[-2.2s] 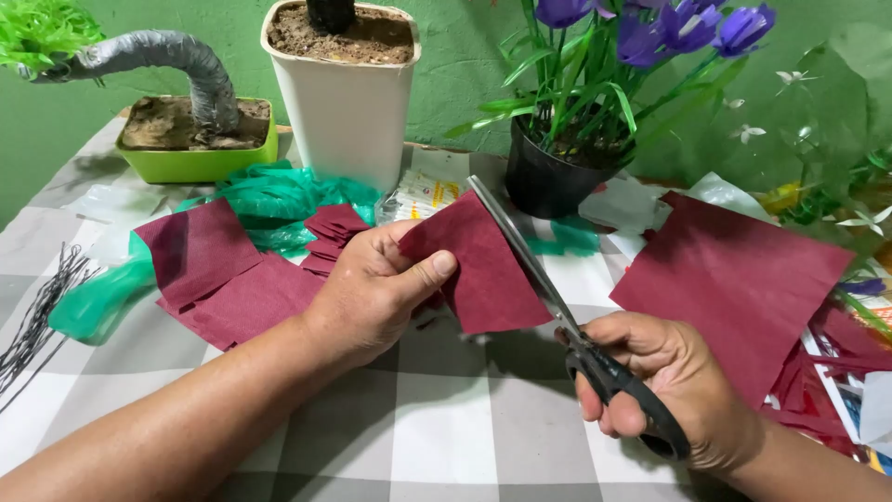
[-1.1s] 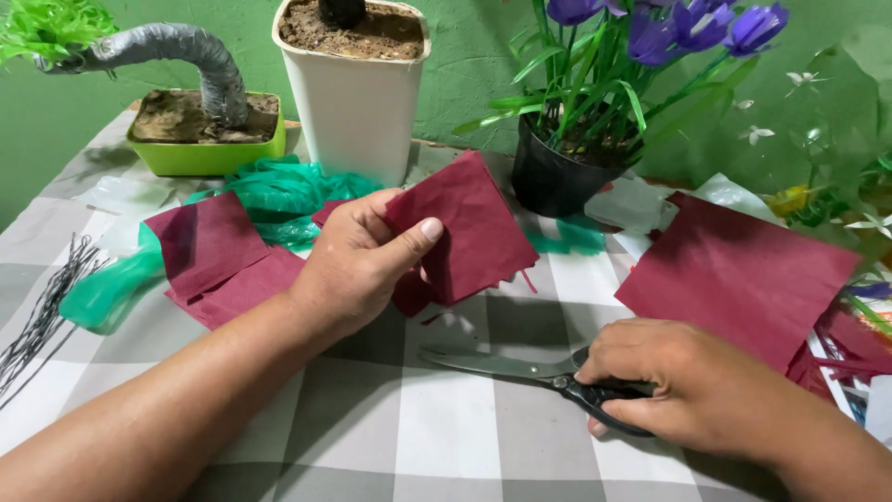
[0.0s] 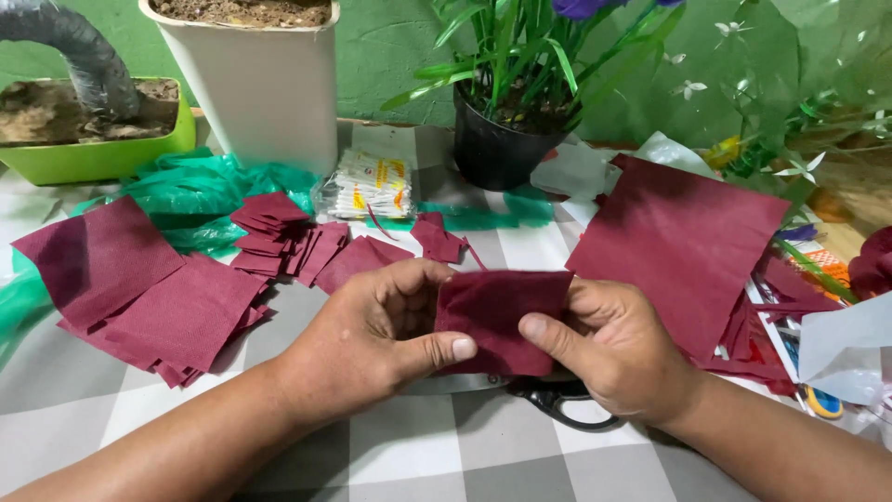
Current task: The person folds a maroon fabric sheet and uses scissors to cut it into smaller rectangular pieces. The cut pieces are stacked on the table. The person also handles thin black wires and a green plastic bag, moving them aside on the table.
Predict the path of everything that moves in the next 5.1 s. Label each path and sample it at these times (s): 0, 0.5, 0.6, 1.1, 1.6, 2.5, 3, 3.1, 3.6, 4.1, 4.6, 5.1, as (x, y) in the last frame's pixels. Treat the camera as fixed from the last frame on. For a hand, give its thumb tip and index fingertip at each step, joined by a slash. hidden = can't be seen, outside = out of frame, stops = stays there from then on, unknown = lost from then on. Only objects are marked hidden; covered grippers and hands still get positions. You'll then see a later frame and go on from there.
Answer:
stack of small maroon fabric squares: (502, 321) (499, 302) (502, 301) (509, 271) (513, 293) (49, 322) outside stops
large maroon fabric sheet: (676, 251) (676, 251) (676, 251) (676, 251) (676, 251) (676, 251) (676, 251) (676, 251) (676, 251) (676, 227) hidden (424, 239)
left hand: (472, 349)/(474, 302) (469, 331)/(469, 312) (466, 321)/(489, 304) (450, 292)/(463, 301) (465, 306)/(477, 313) (113, 301)/(136, 259) outside (76, 257)/(33, 214) (413, 367)/(432, 335) (407, 364)/(424, 341) (429, 331)/(394, 204) (382, 250)/(371, 269)
right hand: (526, 324)/(500, 304) (527, 313)/(509, 285) (530, 306)/(507, 278) (571, 262)/(613, 296) (553, 285)/(533, 267) (588, 264)/(587, 233) (613, 246)/(623, 203) (653, 215)/(668, 182) (753, 221)/(758, 199) (712, 239)/(750, 197) (736, 180)/(749, 175) (582, 210)/(551, 190)

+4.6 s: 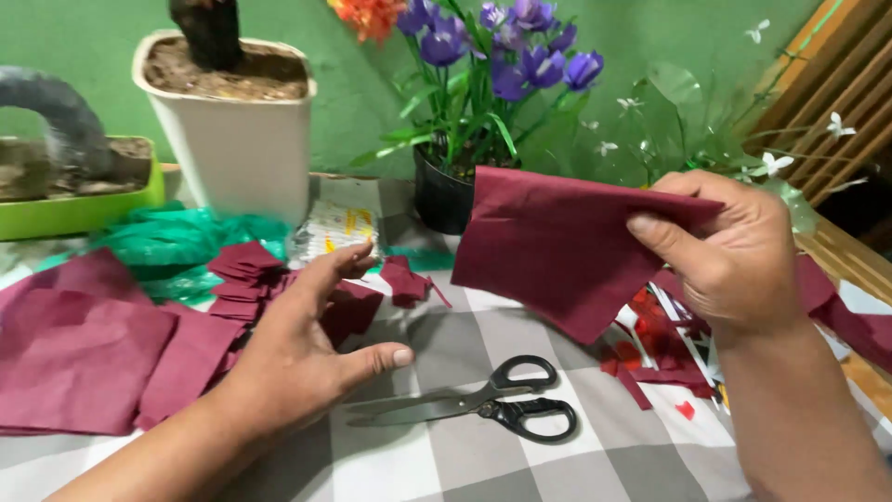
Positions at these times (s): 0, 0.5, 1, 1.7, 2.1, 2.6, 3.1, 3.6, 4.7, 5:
black-handled scissors: (474, 403) (474, 403) (474, 403) (474, 403) (468, 398) (468, 397) (476, 336) stops
large maroon fabric sheet: (564, 251) (411, 266) (404, 298) (347, 231) (304, 205) (264, 161) (172, 121) (212, 137) (201, 145) (201, 144)
left hand: (404, 356)/(368, 246) (359, 287)/(349, 305) (367, 291)/(355, 316) (269, 233)/(267, 253) (224, 206)/(244, 189) (183, 181)/(206, 188) (104, 147)/(141, 127) (132, 156)/(168, 141) stops
right hand: (634, 220)/(642, 216) (524, 245)/(500, 230) (495, 346)/(490, 253) (489, 301)/(491, 289) (526, 424)/(501, 394) (534, 411)/(487, 392) (564, 387)/(484, 330) (559, 399)/(481, 340) (551, 392)/(488, 345) (561, 397)/(493, 345)

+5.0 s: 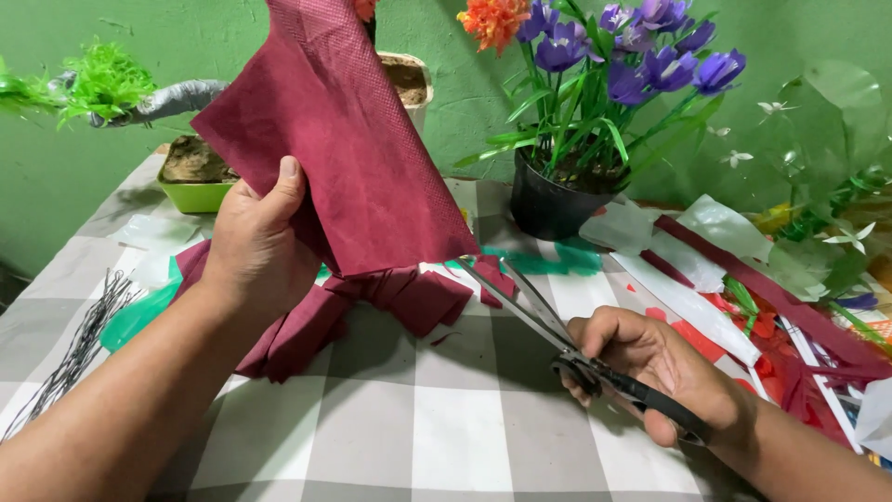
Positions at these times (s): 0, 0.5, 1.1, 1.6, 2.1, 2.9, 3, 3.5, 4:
black-handled scissors: (574, 357) (572, 362) (573, 360) (605, 327) (599, 346) (622, 339) (615, 346) (616, 338) (647, 303)
large maroon fabric sheet: (341, 146) (344, 147) (349, 150) (431, 193) (416, 189) (459, 230) (438, 232) (444, 221) (496, 263)
left hand: (295, 156)/(317, 147) (294, 155)/(316, 149) (299, 159)/(320, 156) (368, 216)/(387, 208) (365, 212)/(388, 201) (398, 241)/(421, 221) (386, 230)/(408, 225) (392, 238)/(413, 228) (428, 270)/(449, 261)
right hand: (670, 430)/(591, 362) (670, 431)/(590, 361) (664, 427)/(592, 368) (690, 414)/(605, 343) (675, 438)/(622, 353) (718, 439)/(624, 348) (715, 441)/(612, 354) (702, 443)/(659, 369) (721, 413)/(646, 306)

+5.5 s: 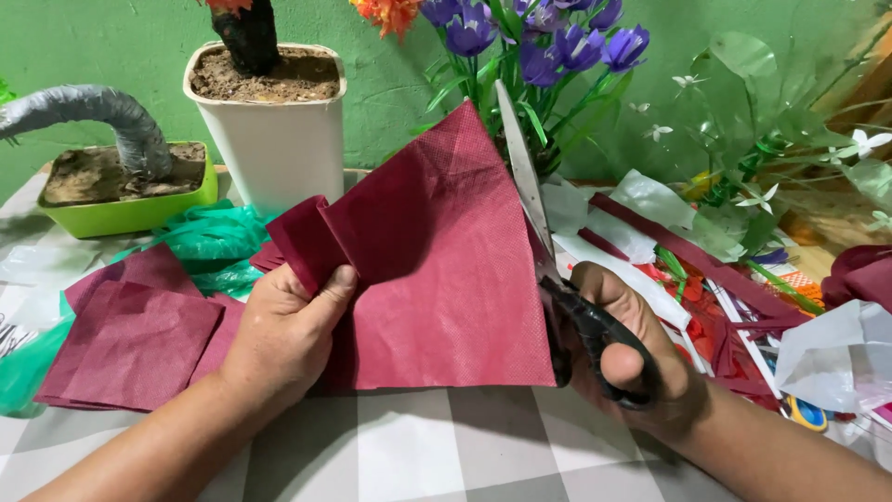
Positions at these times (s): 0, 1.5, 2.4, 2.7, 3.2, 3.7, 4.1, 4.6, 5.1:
black-handled scissors: (552, 276) (514, 414) (479, 418) stops
large maroon fabric sheet: (432, 262) (331, 188) (470, 305) (474, 303) (432, 317) (458, 328) (473, 301) (459, 285) (451, 265)
left hand: (350, 269)/(376, 266) (254, 211)/(276, 211) (391, 306)/(389, 349) (407, 313)/(397, 357) (407, 333)/(438, 359) (453, 368)/(432, 402) (420, 351)/(442, 357) (358, 288)/(378, 271) (322, 291)/(364, 254)
right hand: (626, 363)/(583, 333) (566, 421)/(562, 414) (529, 311)/(523, 284) (518, 331)/(533, 264) (469, 407)/(451, 331) (463, 436)/(486, 333) (525, 328)/(526, 317) (560, 311)/(548, 296) (574, 290)/(541, 272)

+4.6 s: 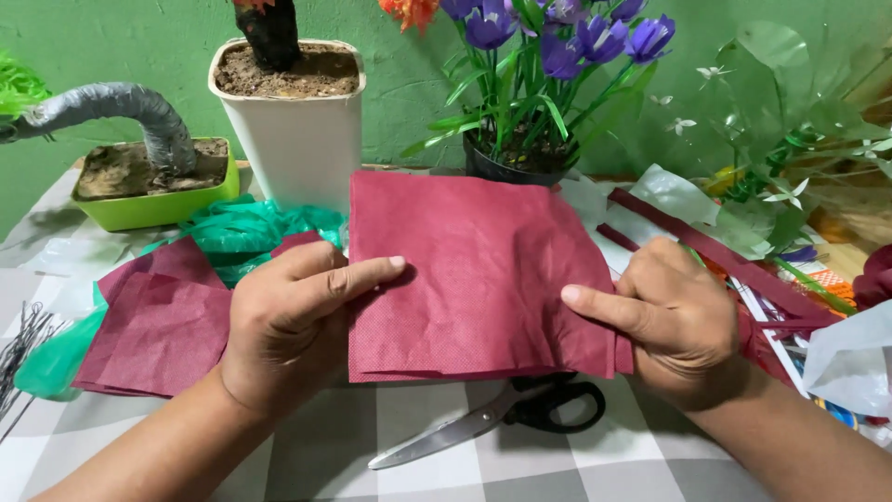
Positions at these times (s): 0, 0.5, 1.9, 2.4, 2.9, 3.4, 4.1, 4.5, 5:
large maroon fabric sheet: (481, 279) (472, 258) (487, 296) (481, 272) (487, 240) (479, 285) (479, 295) (477, 300) (481, 288)
left hand: (380, 280)/(400, 263) (346, 283)/(386, 247) (423, 309)/(425, 265) (409, 306)/(400, 251) (401, 284)/(406, 263) (417, 303)/(424, 280) (424, 305)/(435, 256) (434, 316)/(442, 262) (444, 339)/(440, 273)
right hand: (582, 306)/(570, 291) (596, 285)/(563, 266) (568, 287)/(562, 246) (566, 295)/(549, 267) (660, 266)/(585, 202) (565, 284)/(542, 238) (565, 285)/(545, 212) (548, 285)/(514, 247) (546, 310)/(527, 274)

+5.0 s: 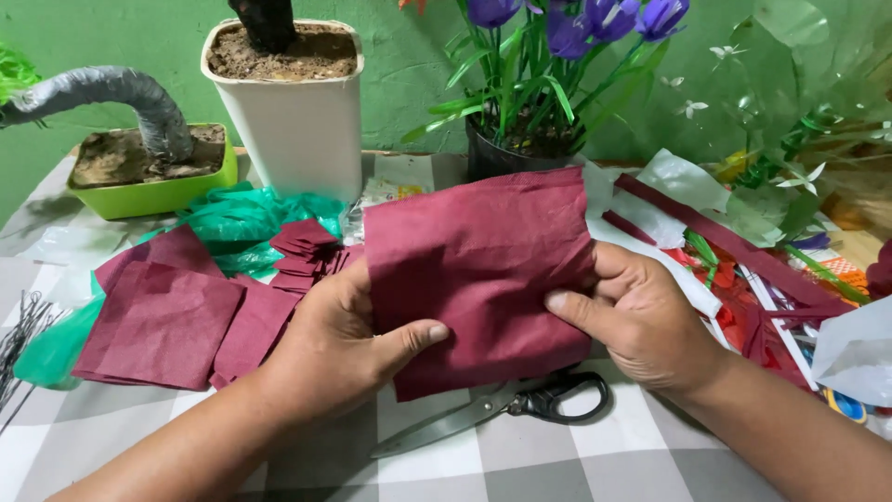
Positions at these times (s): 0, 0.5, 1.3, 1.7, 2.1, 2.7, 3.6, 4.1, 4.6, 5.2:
black-handled scissors: (499, 402) (499, 402) (499, 402) (499, 402) (499, 402) (499, 402) (488, 400) (499, 385) (506, 371) (475, 348)
large maroon fabric sheet: (481, 279) (487, 351) (482, 345) (497, 332) (485, 302) (475, 312) (262, 159) (223, 142) stops
left hand: (442, 332)/(439, 264) (424, 317)/(431, 320) (432, 336)/(425, 305) (454, 352)/(426, 262) (474, 336)/(485, 316) (469, 331)/(480, 334) (260, 179)/(218, 221) (226, 160)/(210, 226) stops
right hand: (547, 301)/(529, 265) (595, 314)/(559, 312) (588, 299)/(560, 231) (534, 316)/(526, 317) (541, 304)/(529, 290) (522, 310)/(496, 312) (554, 408)/(503, 379) (569, 403)/(549, 381) (570, 398)/(537, 371) (565, 411)/(502, 334)

